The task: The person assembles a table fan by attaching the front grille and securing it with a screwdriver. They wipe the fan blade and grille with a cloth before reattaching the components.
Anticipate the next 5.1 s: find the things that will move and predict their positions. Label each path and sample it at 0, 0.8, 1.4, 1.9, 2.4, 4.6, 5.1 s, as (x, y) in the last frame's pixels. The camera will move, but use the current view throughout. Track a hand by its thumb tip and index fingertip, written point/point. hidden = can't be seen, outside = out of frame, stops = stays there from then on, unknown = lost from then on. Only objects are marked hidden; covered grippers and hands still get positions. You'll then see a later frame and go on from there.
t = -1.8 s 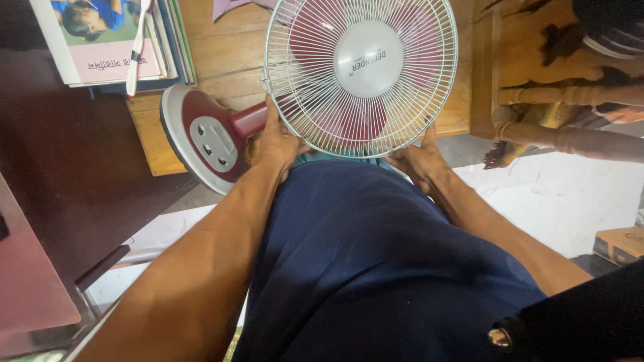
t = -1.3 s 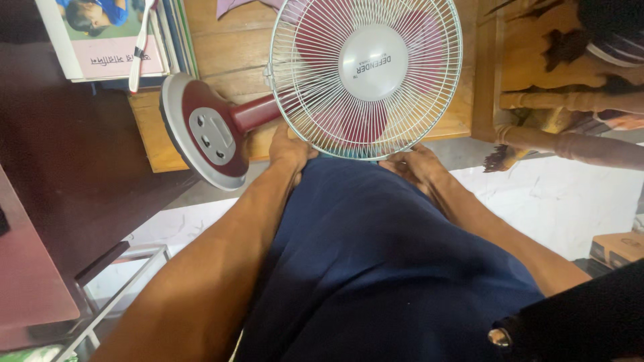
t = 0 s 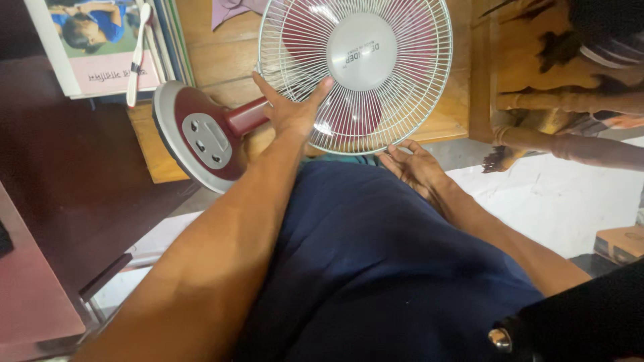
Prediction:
red and white table fan: (337, 66) (336, 70) (334, 67) (336, 76) (344, 79) (355, 84) (352, 80)
left hand: (335, 85)/(252, 76) (331, 91)/(249, 81) (330, 89)/(246, 81) (331, 99)/(248, 86) (304, 88)/(254, 79) unknown
right hand: (393, 148)/(393, 144) (427, 126)/(420, 125) (411, 139)/(401, 140) (455, 70)/(444, 67) (459, 31)/(447, 25) (456, 9)/outside (453, 4)/outside

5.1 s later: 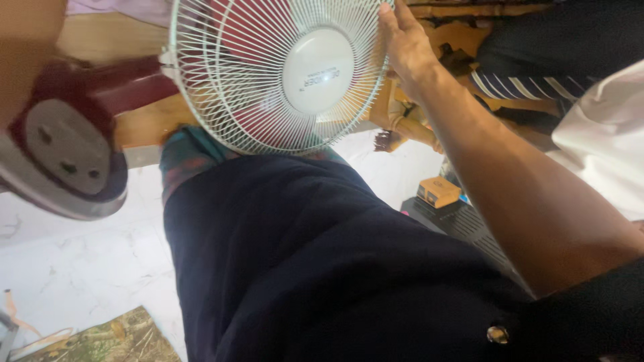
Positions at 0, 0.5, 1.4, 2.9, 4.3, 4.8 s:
red and white table fan: (270, 68) (264, 76) (270, 108) (293, 86) (292, 104) (288, 108)
green-handled screwdriver: hidden outside (264, 207) (347, 181) (243, 166) (241, 167)
right hand: (384, 10)/outside outside (288, 246)/(277, 221) (336, 175)/(341, 169) (238, 181)/(244, 150) (235, 174)/(252, 150)

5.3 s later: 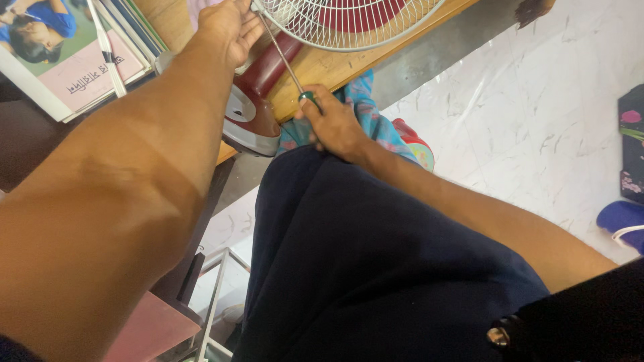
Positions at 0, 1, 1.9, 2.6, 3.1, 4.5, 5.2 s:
red and white table fan: (332, 12) (329, 22) (331, 20) (333, 20) (332, 20) outside (336, 3)
right hand: (301, 103)/(303, 88) (311, 87)/(298, 109) (297, 99)/(300, 105) (306, 94)/(295, 107) (313, 90)/(307, 108) (309, 89)/(316, 102) (308, 87)/(299, 108)

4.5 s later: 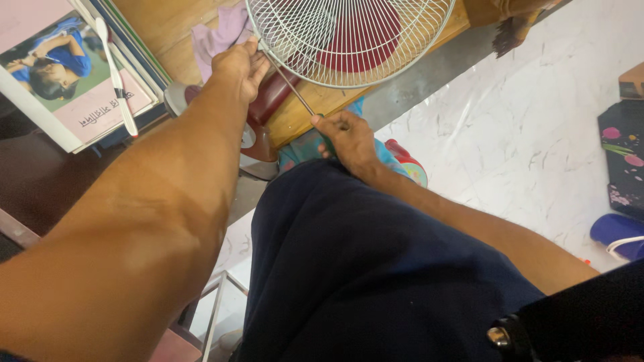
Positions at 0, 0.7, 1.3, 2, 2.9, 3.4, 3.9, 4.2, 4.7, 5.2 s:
red and white table fan: (334, 30) (338, 39) (343, 46) (345, 53) (346, 57) (343, 58) (342, 57) (344, 63) stops
green-handled screwdriver: (310, 112) (306, 116) (305, 120) (310, 125) (317, 123) (315, 123) (315, 119) (304, 124) stops
left hand: (252, 40)/(258, 41) (254, 37)/(261, 39) (260, 40)/(265, 43) (264, 36)/(269, 44) (268, 34)/(270, 43) (266, 34)/(269, 40) (264, 37)/(267, 41) stops
right hand: (315, 119)/(321, 130) (314, 118)/(306, 136) (311, 124)/(310, 139) (306, 138)/(315, 139) (314, 132)/(325, 139) (310, 133)/(320, 132) (309, 129)/(323, 136) (316, 120)/(304, 142) stops

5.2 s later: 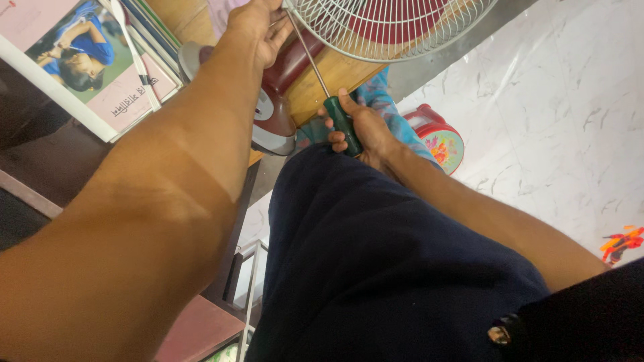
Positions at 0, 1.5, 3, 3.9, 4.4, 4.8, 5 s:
red and white table fan: (369, 16) (364, 22) (360, 29) (362, 26) (361, 23) stops
right hand: (339, 88)/(326, 110) (329, 102)/(334, 105) (322, 103)/(316, 109) (327, 91)/(317, 118) (319, 96)/(314, 117) stops

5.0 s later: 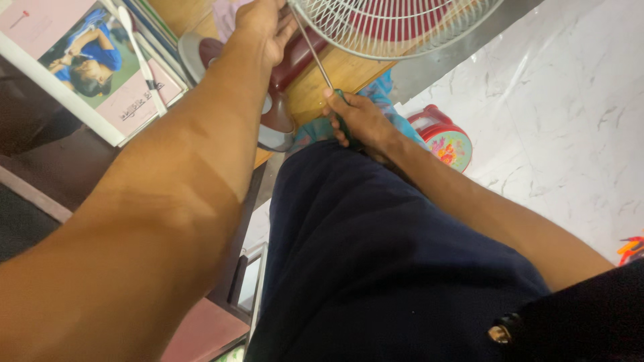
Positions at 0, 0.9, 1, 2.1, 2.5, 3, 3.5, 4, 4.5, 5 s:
red and white table fan: (372, 15) outside outside outside (299, 6) outside outside outside outside outside
green-handled screwdriver: (329, 84) outside outside outside outside hidden hidden hidden hidden hidden
left hand: outside (242, 17)/(253, 28) (242, 16)/(254, 23) (267, 41)/(258, 45) (228, 49)/(257, 41) (169, 45)/outside outside outside outside outside
right hand: (327, 91)/(328, 115) outside outside outside outside unknown

